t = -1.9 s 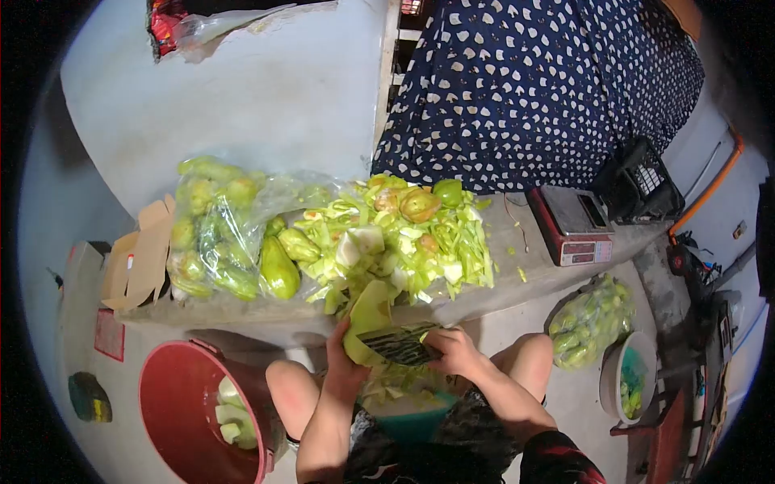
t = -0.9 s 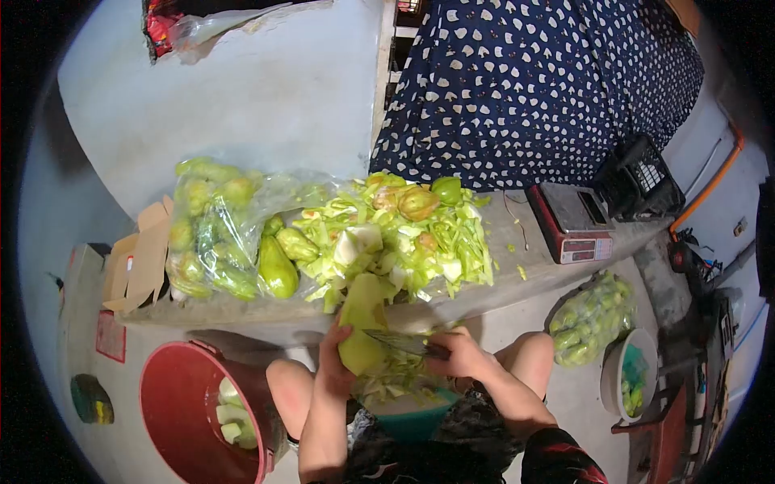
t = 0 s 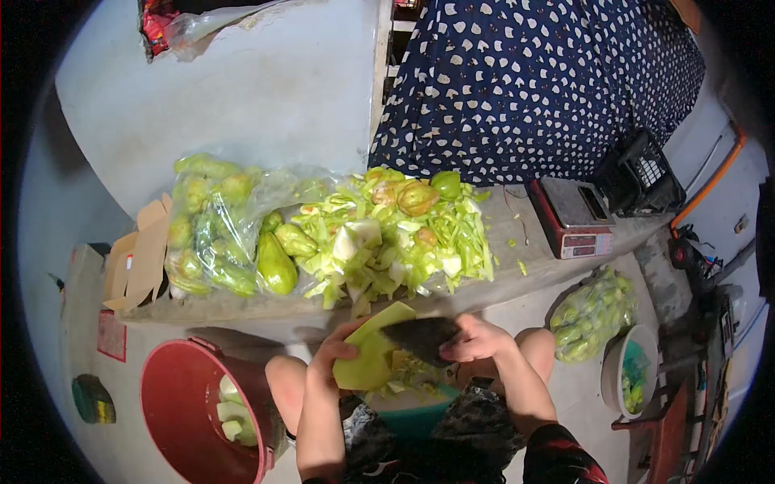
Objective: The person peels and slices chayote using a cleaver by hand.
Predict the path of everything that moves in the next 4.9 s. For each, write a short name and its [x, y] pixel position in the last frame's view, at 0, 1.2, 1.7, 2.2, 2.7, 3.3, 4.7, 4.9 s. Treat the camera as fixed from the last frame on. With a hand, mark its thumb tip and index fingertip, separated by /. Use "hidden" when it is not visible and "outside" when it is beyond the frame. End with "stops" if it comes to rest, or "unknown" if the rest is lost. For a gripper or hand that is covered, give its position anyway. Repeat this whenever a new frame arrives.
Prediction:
peeled pale green chayote: [368, 348] [369, 356] [375, 343] [363, 307] [357, 312] [357, 314] [357, 311] [359, 309]
cleaver with dark patterned blade: [420, 338] [410, 345] [430, 325] [387, 358] [394, 333] [387, 366] [385, 367] [391, 337]
left hand: [352, 356]/[383, 321] [352, 355]/[386, 323] [355, 344]/[382, 317] [341, 312]/[363, 290] [340, 323]/[360, 292] stops
right hand: [443, 357]/[445, 353] [433, 361]/[442, 353] [450, 350]/[462, 345] [422, 373]/[412, 351] [421, 357]/[415, 333] [419, 382]/[406, 356] [421, 382]/[409, 358] [419, 362]/[414, 337]

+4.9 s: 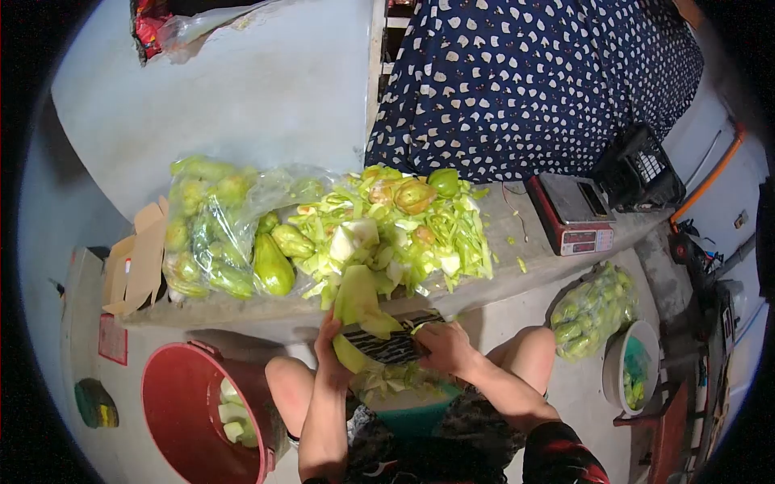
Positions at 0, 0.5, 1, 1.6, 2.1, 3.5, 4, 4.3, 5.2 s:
peeled pale green chayote: [356, 311] [353, 326] [360, 349] [362, 360] [366, 367] [350, 309] [343, 310] [342, 310] [357, 308]
cleaver with dark patterned blade: [389, 339] [390, 326] [417, 328] [423, 332] [411, 344] [384, 358] [381, 355] [384, 353] [380, 333]
left hand: [336, 322]/[354, 292] [334, 328]/[346, 297] [334, 344]/[364, 311] [340, 358]/[376, 327] [349, 363]/[382, 332] [330, 315]/[346, 287] [322, 319]/[339, 294] [321, 319]/[337, 293] [340, 326]/[351, 299]
right hand: [418, 363]/[413, 338] [419, 347]/[421, 336] [435, 349]/[453, 355] [438, 350]/[451, 356] [425, 362]/[435, 358] [413, 376]/[405, 353] [412, 376]/[408, 354] [414, 376]/[410, 351] [406, 357]/[409, 340]

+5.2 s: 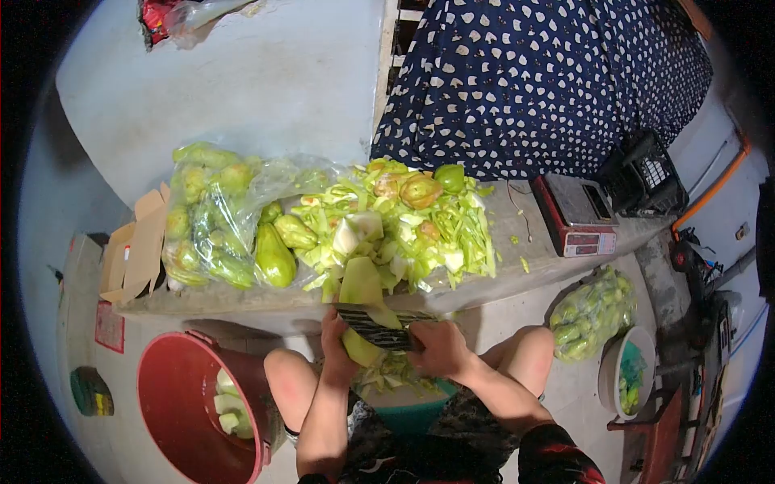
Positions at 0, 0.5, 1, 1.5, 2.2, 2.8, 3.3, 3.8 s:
peeled pale green chayote: [361, 301] [367, 316] [358, 307] [355, 310] [358, 323] [341, 305] stops
cleaver with dark patterned blade: [383, 328] [392, 314] [384, 333] [381, 326] [410, 323] [415, 305] [377, 338] [386, 335]
left hand: [343, 319]/[355, 292] [349, 320]/[366, 288] [338, 318]/[360, 296] [335, 316]/[358, 291] [336, 322]/[362, 292] [316, 303]/[346, 286] [328, 307]/[354, 291] [324, 301]/[348, 289]
right hand: [408, 353]/[412, 336] [416, 336]/[427, 338] [415, 355]/[418, 337] [412, 347]/[416, 334] [431, 338]/[434, 337] [423, 327]/[433, 323] [404, 350]/[404, 337] [416, 351]/[414, 330]

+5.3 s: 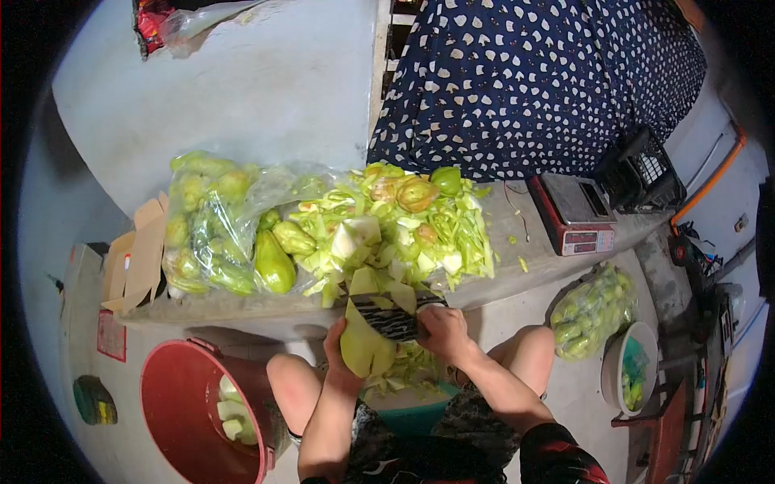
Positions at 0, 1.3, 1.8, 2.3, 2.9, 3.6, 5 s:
peeled pale green chayote: [363, 332] [370, 333] [348, 312] [352, 317] [346, 318] [349, 325] [362, 331]
cleaver with dark patterned blade: [392, 315] [398, 300] [383, 350] [378, 363] [389, 334] [387, 338] [402, 289]
left hand: [338, 318]/[374, 299] [340, 321]/[382, 306] [318, 312]/[355, 296] [327, 314]/[363, 302] [326, 316]/[354, 299] [331, 325]/[356, 308] [335, 329]/[371, 312]
right hand: [418, 331]/[421, 318] [418, 307]/[424, 303] [415, 365]/[408, 344] [408, 363]/[404, 360] [413, 354]/[408, 334] [415, 356]/[415, 339] [422, 316]/[430, 311]

